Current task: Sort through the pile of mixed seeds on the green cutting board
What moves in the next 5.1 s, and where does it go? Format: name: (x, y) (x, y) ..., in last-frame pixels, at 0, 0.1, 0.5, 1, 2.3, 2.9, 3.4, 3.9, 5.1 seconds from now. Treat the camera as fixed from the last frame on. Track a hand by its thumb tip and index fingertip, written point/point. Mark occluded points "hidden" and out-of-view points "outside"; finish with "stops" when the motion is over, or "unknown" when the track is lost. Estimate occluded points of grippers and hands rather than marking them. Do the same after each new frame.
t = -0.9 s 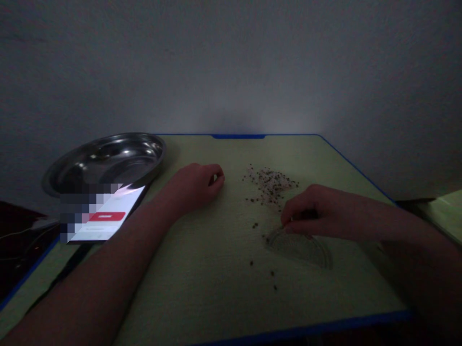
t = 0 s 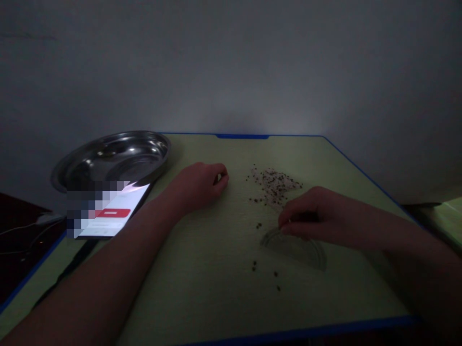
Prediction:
clear plastic protractor: (296, 247) (286, 246) (263, 256) (266, 304) (304, 237) (282, 224) (294, 232) (297, 244) (306, 251)
right hand: (283, 231)/(286, 240) (273, 230)/(275, 238) (252, 240)/(258, 246) (248, 283)/(255, 291) (290, 219)/(300, 227) (272, 207)/(281, 217) (280, 217)/(289, 225) (281, 228)/(290, 236) (292, 231)/(302, 239)

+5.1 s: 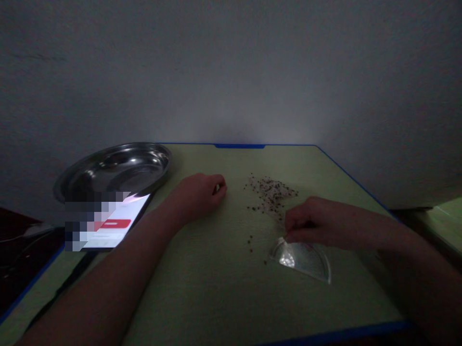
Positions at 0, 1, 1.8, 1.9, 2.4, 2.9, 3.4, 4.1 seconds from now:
clear plastic protractor: (303, 258) (257, 223) (253, 205) (260, 202) (288, 250) (259, 223) (253, 242) (272, 320)
left hand: (225, 189)/(221, 192) (223, 189)/(219, 194) (209, 182)/(208, 187) (209, 182)/(208, 187) (210, 183)/(209, 187) stops
right hand: (289, 238)/(299, 246) (248, 206)/(254, 214) (250, 187)/(253, 193) (259, 185)/(261, 192) (276, 232)/(282, 243) (253, 206)/(255, 214) (240, 228)/(241, 231) (252, 296)/(254, 304)

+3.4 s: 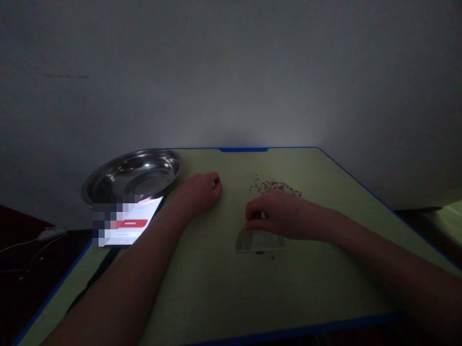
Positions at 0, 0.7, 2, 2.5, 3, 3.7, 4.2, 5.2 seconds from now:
clear plastic protractor: (261, 239) (281, 309) (285, 236) (284, 206) (285, 180) (279, 208) (294, 213) (305, 268)
pile of mixed seeds: (274, 187) (274, 187) (274, 187) (274, 187) (274, 187) (271, 208) (272, 220) (273, 216)
right hand: (249, 226)/(250, 230) (262, 288)/(264, 296) (288, 223)/(286, 228) (284, 199)/(281, 200) (287, 174)/(284, 177) (278, 198)/(273, 203) (292, 203)/(285, 209) (295, 254)/(293, 263)

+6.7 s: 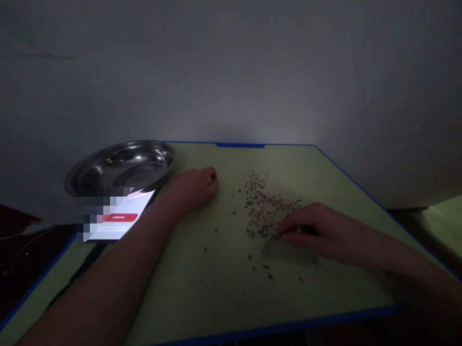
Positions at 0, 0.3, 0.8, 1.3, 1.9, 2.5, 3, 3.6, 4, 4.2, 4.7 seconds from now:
clear plastic protractor: (291, 249) (273, 243) (273, 247) (280, 254) (271, 269) (285, 271) (282, 290) (277, 255) (202, 258) (239, 232) (278, 187)
pile of mixed seeds: (267, 210) (267, 210) (267, 210) (267, 210) (267, 210) (267, 210) (267, 210) (267, 210) (267, 210) (267, 210) (272, 202)
right hand: (281, 240)/(279, 246) (266, 235)/(263, 240) (265, 239)/(262, 245) (270, 243)/(267, 248) (258, 258)/(257, 263) (275, 262)/(279, 268) (273, 278)/(276, 281) (267, 248)/(273, 255) (200, 246)/(208, 252) (238, 218)/(241, 221) (278, 175)/(281, 185)

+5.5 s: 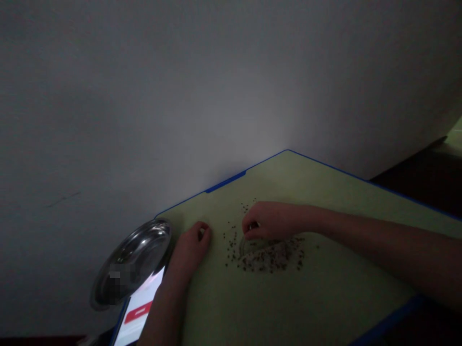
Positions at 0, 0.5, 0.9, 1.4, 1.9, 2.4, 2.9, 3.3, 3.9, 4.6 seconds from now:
clear plastic protractor: (260, 244) (269, 254) (270, 246) (283, 253) (306, 254) (311, 250) (307, 256) (304, 257) (310, 262) (304, 299)
pile of mixed seeds: (267, 257) (272, 278) (267, 273) stops
right hand: (247, 240)/(247, 243) (254, 246)/(265, 252) (260, 241)/(267, 244) (274, 248)/(280, 247) (296, 262)/(297, 258) (303, 252)/(303, 253) (300, 264)/(298, 262) (295, 260)/(296, 258) (301, 265)/(305, 262) (294, 292)/(297, 292)

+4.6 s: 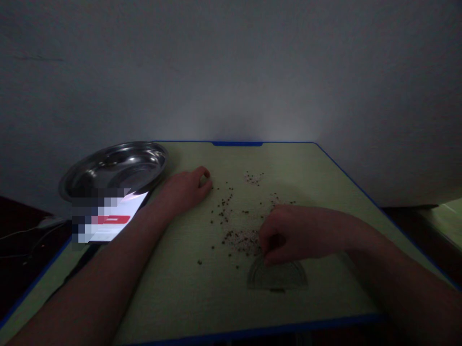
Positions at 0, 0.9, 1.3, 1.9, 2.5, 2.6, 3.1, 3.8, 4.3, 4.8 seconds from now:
clear plastic protractor: (277, 274) (268, 257) (271, 272) (269, 218) (292, 188) (311, 226) (279, 214) (232, 167) (210, 214) (179, 266)
pile of mixed seeds: (245, 239) (245, 239) (245, 239) (263, 222) (265, 209) (265, 209) (256, 206) (252, 200) (239, 214) (253, 198)
left hand: (212, 183)/(208, 178) (212, 184)/(209, 178) (212, 185)/(209, 179) (210, 184)/(208, 179) (202, 176)/(204, 181) (204, 176)/(204, 184) (207, 178)/(206, 181) (200, 170)/(202, 178) (197, 167)/(201, 169) (199, 166)/(202, 167)
right hand: (270, 265)/(272, 266) (259, 248)/(270, 253) (261, 262)/(266, 265) (263, 206)/(266, 213) (291, 179)/(295, 188) (305, 216)/(314, 226) (277, 208)/(274, 212) (229, 159)/(230, 162) (205, 205)/(202, 207) (172, 260)/(175, 254)

